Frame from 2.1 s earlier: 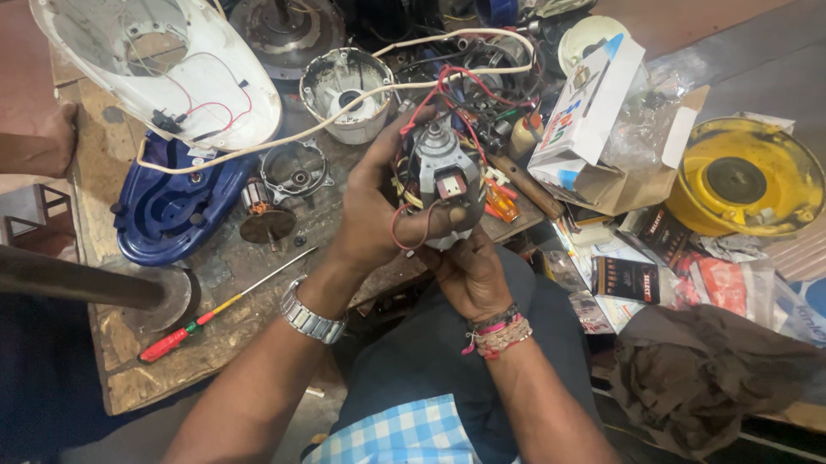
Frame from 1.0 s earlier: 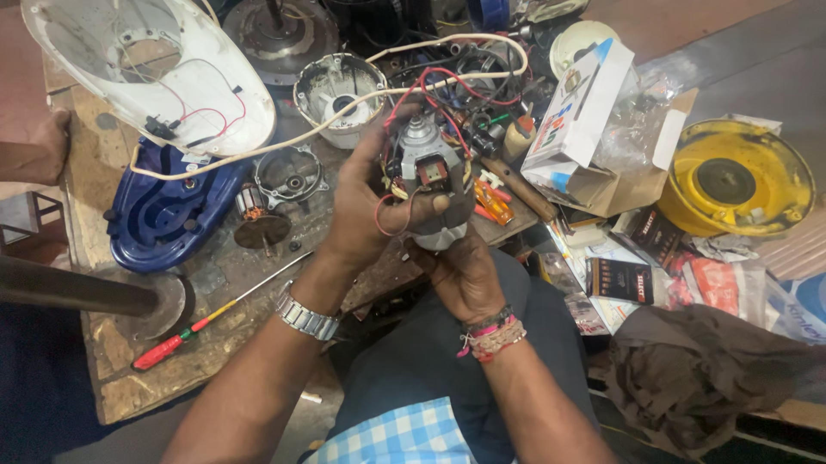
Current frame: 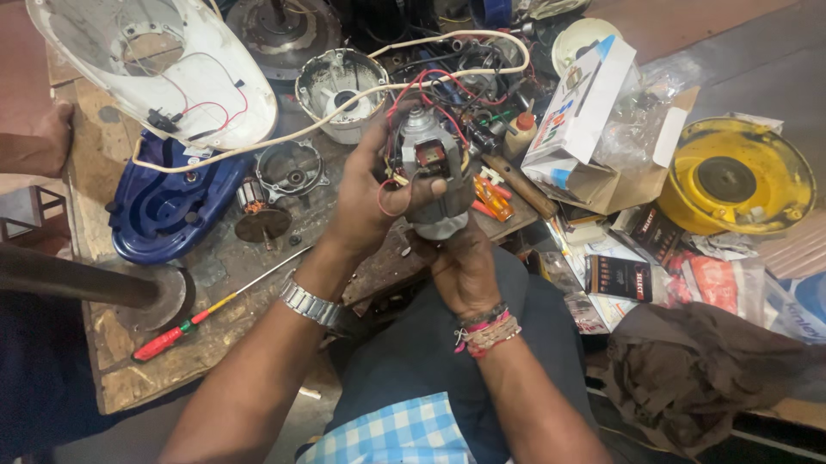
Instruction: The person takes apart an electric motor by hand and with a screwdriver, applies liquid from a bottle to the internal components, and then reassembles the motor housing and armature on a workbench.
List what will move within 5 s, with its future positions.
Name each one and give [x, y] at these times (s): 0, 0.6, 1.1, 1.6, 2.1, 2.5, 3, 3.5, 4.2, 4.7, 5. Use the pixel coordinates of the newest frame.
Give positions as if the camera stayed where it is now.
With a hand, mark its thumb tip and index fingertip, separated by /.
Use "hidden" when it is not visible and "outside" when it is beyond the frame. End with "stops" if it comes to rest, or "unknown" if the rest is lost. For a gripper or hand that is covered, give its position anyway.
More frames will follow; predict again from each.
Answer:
electric motor with red wires and white fan disc: [430, 170] [421, 175] [407, 186] [388, 197] [395, 199] [405, 197] [384, 187] [384, 187] [388, 182] stops
left hand: [443, 186]/[419, 102] [429, 190]/[405, 117] [409, 194]/[388, 134] [351, 164]/[379, 156] [354, 171]/[399, 166] [381, 186]/[398, 169] [384, 200]/[367, 159] [398, 213]/[362, 160] [404, 227]/[361, 154] [406, 222]/[358, 146] [402, 222]/[357, 142]
right hand: [463, 232]/[444, 195] [454, 226]/[429, 201] [462, 218]/[408, 223] [458, 204]/[432, 212] [379, 230]/[417, 163] [388, 230]/[432, 167] [397, 251]/[437, 186] [417, 231]/[428, 214] [446, 218]/[412, 232] [413, 242]/[432, 208] [442, 215]/[416, 224]

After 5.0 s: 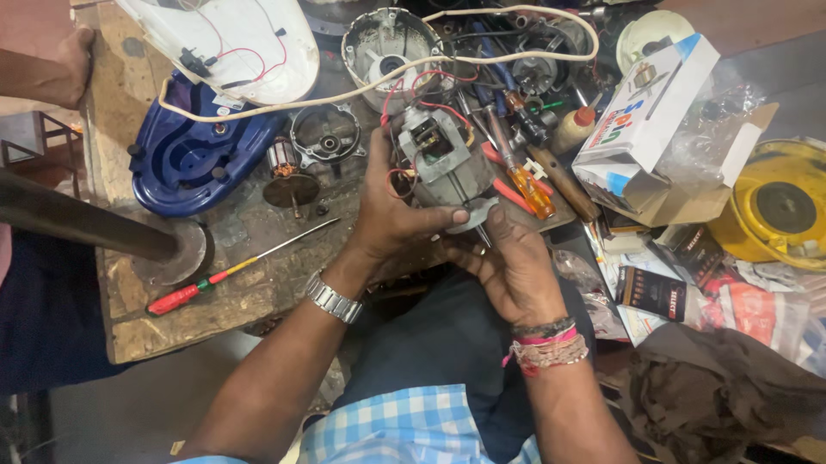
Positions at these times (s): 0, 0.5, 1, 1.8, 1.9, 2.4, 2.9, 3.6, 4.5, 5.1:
electric motor with red wires and white fan disc: [445, 165] [453, 165] [455, 171] [451, 171] [450, 167] [438, 178] [431, 180] [433, 185] [434, 184] [427, 180]
left hand: [461, 216]/[418, 121] [466, 221]/[423, 114] [468, 228]/[432, 120] [463, 225]/[428, 123] [463, 222]/[429, 124] [401, 157]/[426, 143] [387, 158]/[443, 159] [380, 168]/[444, 170] [391, 167]/[441, 167] [388, 163]/[436, 171]
right hand: [496, 211]/[463, 216] [460, 233]/[500, 204] [520, 219]/[460, 228] [507, 222]/[453, 237] [509, 220]/[450, 241] [486, 225]/[478, 222] [410, 208]/[450, 138] [423, 221]/[454, 149] [423, 219]/[447, 145] [500, 175]/[512, 155]

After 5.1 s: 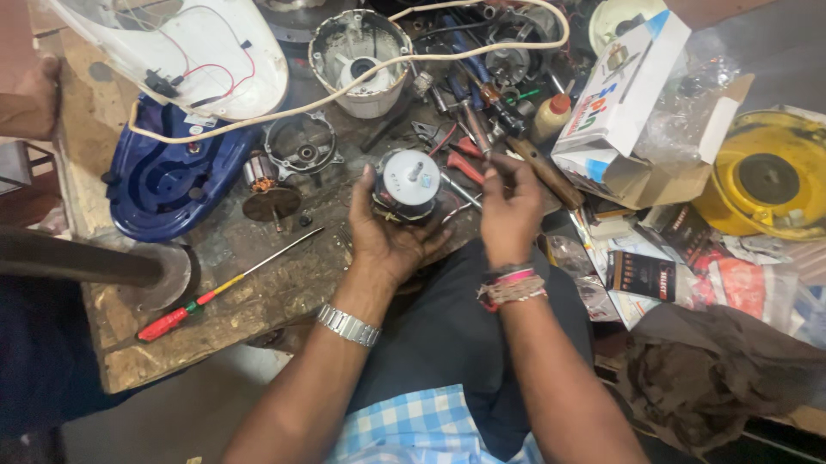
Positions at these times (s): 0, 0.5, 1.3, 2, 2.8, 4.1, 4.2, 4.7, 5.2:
electric motor with red wires and white fan disc: [407, 186] [402, 190] [391, 195] [399, 193] [401, 189] stops
thick silver metal tube tool: [475, 126] [471, 133] [496, 152] [477, 129] [486, 130] stops
right hand: [478, 175]/[489, 153] [476, 137]/[489, 126] [494, 187]/[491, 162] [503, 149]/[491, 114] [379, 209]/[410, 159] [387, 208]/[431, 131] [389, 205]/[421, 132] [397, 209]/[425, 139] [448, 198]/[478, 158]

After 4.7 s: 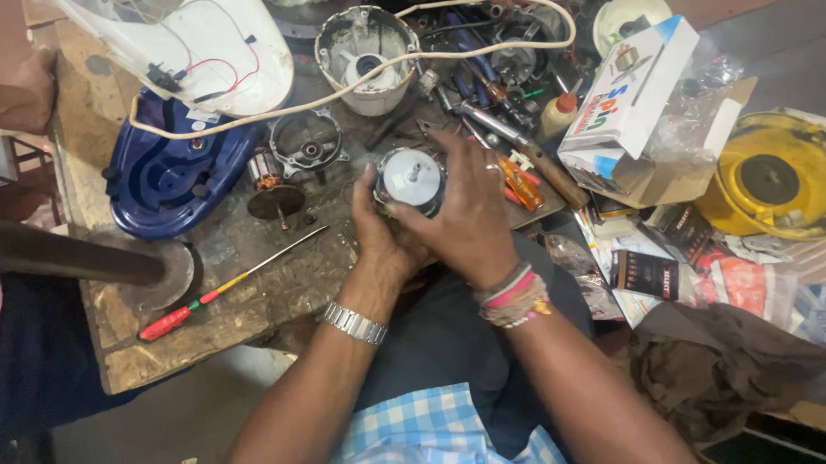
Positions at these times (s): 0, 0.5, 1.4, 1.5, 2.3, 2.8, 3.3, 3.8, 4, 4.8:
electric motor with red wires and white fan disc: [410, 182] [409, 177] [377, 138] [378, 140] [385, 147] [386, 148] [388, 149] [389, 151] [386, 153] [382, 154]
left hand: [365, 166]/[425, 160] [367, 163]/[420, 167] [341, 108]/[377, 112] [341, 111]/[374, 116] [348, 118]/[383, 127] [350, 120]/[386, 125] [350, 120]/[385, 126] [349, 123]/[383, 129] stops
right hand: [403, 202]/[434, 131] [455, 191]/[487, 151] [438, 216]/[440, 203] [434, 211]/[431, 198] [443, 201]/[439, 190] [431, 218]/[434, 204] [423, 224]/[434, 209] [427, 189]/[434, 172] [412, 153]/[423, 139] [406, 156]/[408, 141]

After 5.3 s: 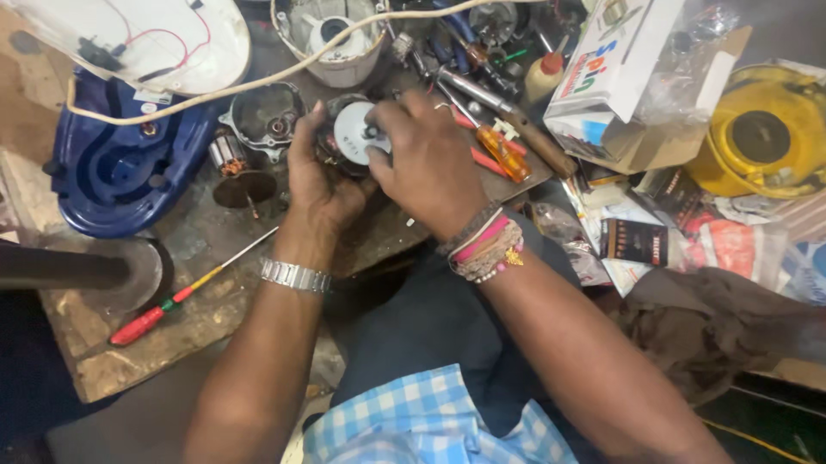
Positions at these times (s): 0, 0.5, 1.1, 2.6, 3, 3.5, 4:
white Spin Armature cardboard box: [632, 75] [632, 75] [618, 72] outside outside stops
small dark tin of washers: hidden hidden hidden [687, 42] [681, 51] [677, 57] [710, 23]
right hand: [373, 156]/[376, 127] [421, 140]/[449, 62] [574, 156]/[596, 77] outside [663, 50]/[684, 22] [656, 92]/[703, 38] [715, 71]/[750, 23]

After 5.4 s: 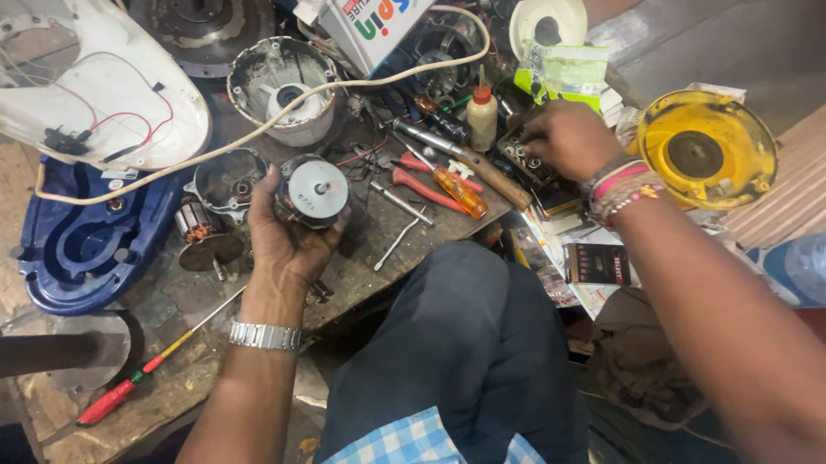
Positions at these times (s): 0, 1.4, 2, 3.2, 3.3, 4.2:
right hand: [532, 151]/[528, 137] [533, 159]/[533, 147] [533, 154]/[526, 145] [384, 180]/[378, 165] [348, 186]/[343, 168] [334, 208]/[335, 179]

